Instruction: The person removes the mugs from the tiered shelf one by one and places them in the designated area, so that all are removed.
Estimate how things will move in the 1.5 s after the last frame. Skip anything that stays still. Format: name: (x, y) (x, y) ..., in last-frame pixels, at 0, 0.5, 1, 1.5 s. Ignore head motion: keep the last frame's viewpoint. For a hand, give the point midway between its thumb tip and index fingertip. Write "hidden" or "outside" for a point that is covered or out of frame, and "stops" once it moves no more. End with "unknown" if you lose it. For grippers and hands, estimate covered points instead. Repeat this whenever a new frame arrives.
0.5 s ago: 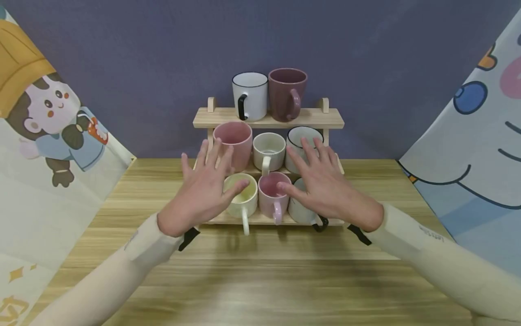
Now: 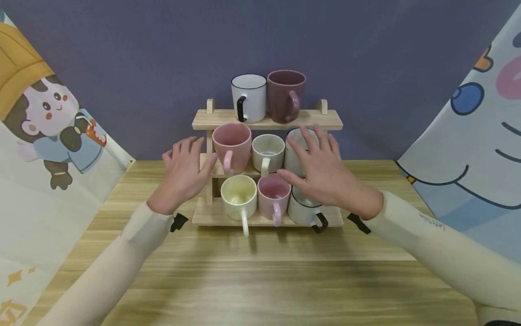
left hand: (210, 146) (204, 151) (205, 158) (204, 161)
right hand: (286, 153) (284, 119) (287, 83) (293, 69)

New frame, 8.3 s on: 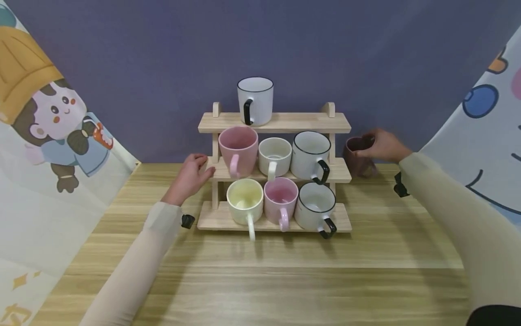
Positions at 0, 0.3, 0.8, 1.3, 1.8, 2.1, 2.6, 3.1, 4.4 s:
left hand: (211, 162) (211, 162) (211, 162) (210, 162) (211, 162) (210, 162) (211, 163) (210, 162) (248, 79)
right hand: (362, 146) (359, 151) (356, 153) (358, 148) (361, 138) (357, 142) (344, 163) (344, 166) (343, 168)

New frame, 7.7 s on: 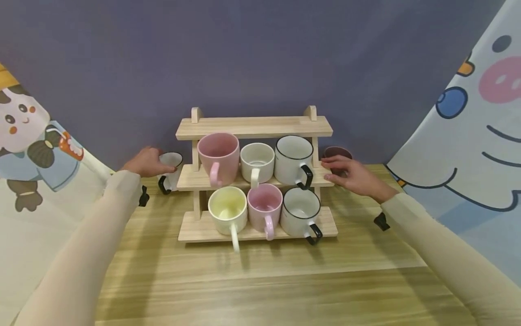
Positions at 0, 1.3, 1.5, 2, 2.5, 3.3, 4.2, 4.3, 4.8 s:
large pink mug: (219, 158) (219, 158) (219, 158) (219, 158) (220, 157) (207, 154) (147, 156) (144, 161) (146, 188)
left hand: (169, 166) (171, 160) (170, 150) (189, 136) (221, 142) (209, 140) (144, 144) (140, 149) (145, 180)

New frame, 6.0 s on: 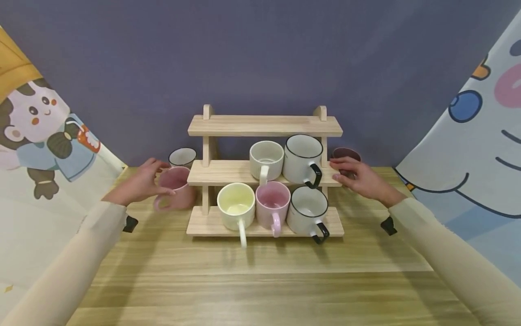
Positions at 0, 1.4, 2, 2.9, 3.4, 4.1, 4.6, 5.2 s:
white mug with black rim and handle: (302, 158) (302, 158) (302, 158) (302, 158) (303, 158) (322, 157) (370, 165) (372, 188)
left hand: (172, 182) (190, 168) (198, 173) stops
right hand: (336, 170) (335, 170) (335, 171) (319, 148) (301, 145) (322, 142) (370, 152) (372, 181)

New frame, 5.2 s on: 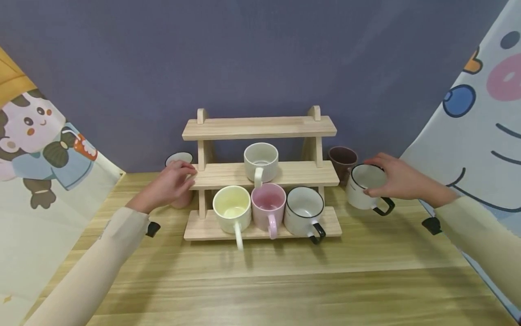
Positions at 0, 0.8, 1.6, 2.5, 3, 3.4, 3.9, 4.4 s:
white mug with black rim and handle: (366, 187) (350, 195) (348, 190) (340, 194) stops
right hand: (367, 179) (352, 186) (351, 184) (346, 165) (327, 161) (301, 156) (267, 153) (256, 153)

